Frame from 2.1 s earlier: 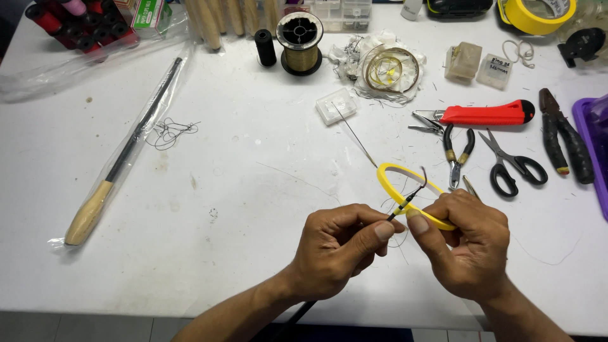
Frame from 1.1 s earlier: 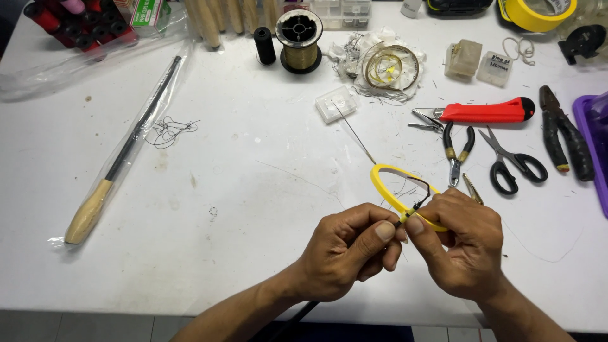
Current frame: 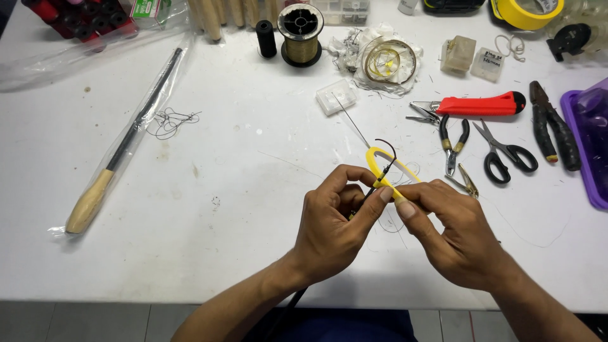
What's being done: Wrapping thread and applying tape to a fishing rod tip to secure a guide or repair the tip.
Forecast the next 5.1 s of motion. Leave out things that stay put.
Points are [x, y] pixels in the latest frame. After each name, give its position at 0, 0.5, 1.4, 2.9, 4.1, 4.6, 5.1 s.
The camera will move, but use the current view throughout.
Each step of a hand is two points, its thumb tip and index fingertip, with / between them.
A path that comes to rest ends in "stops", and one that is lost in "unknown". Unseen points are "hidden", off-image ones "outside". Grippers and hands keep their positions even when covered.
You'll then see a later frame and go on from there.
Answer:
black fishing rod with yellow bands: [361, 202] [364, 199] [361, 200] [369, 205] [356, 205] [359, 197] [367, 191]
thin yellow tape roll: [396, 177] [395, 202] [386, 201] [396, 206] [384, 204] [495, 106] [541, 121]
black-handled scissors: [501, 151] [501, 151] [537, 132] [442, 186] [519, 158] stops
left hand: [387, 192]/[375, 193] [385, 192]/[381, 196] [383, 196]/[377, 196] [392, 202]/[386, 198] [384, 197]/[380, 199] [367, 200]/[372, 168] [377, 196]/[369, 180]
right hand: [404, 207]/[389, 203] [418, 204]/[401, 192] [539, 157]/[539, 113] [493, 176]/[458, 183] [444, 203]/[425, 173] [477, 146]/[480, 131] [514, 133]/[519, 131]

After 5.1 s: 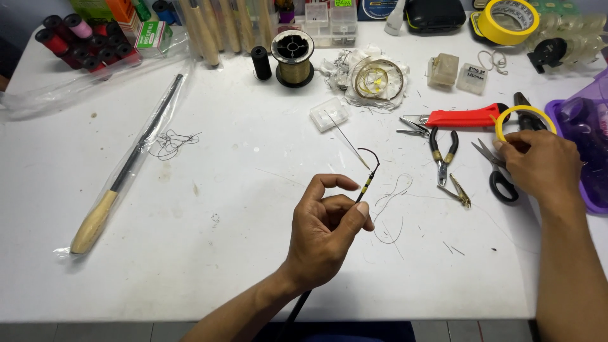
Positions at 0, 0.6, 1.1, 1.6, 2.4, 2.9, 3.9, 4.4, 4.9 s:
black fishing rod with yellow bands: [355, 203] [368, 203] [383, 211] [388, 219] [372, 246] [382, 239] [371, 228] [361, 246] [359, 246]
left hand: [364, 208]/[357, 193] [374, 208]/[370, 207] [384, 213]/[388, 216] [384, 205]/[392, 228] [360, 281]/[361, 261] [362, 266]/[383, 224] [370, 235]/[373, 225] [375, 244]/[374, 226] [373, 241]/[375, 231]
right hand: [500, 142]/[506, 140] [407, 192]/[388, 186] [404, 201]/[386, 199] [411, 197]/[413, 206] [429, 183]/[427, 187] [466, 167]/[453, 172] [413, 193]/[413, 188] [391, 220]/[382, 220] [390, 220]/[379, 220]

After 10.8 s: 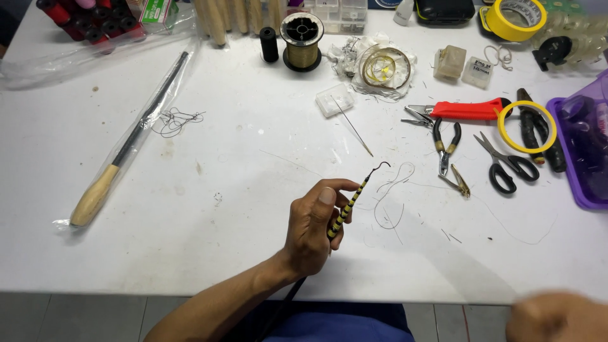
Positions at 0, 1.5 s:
black fishing rod with yellow bands: [336, 226] [377, 199]
left hand: [325, 191]/[359, 191] [403, 175]/[398, 174]
right hand: [509, 324]/[526, 324] [420, 140]/[426, 123]

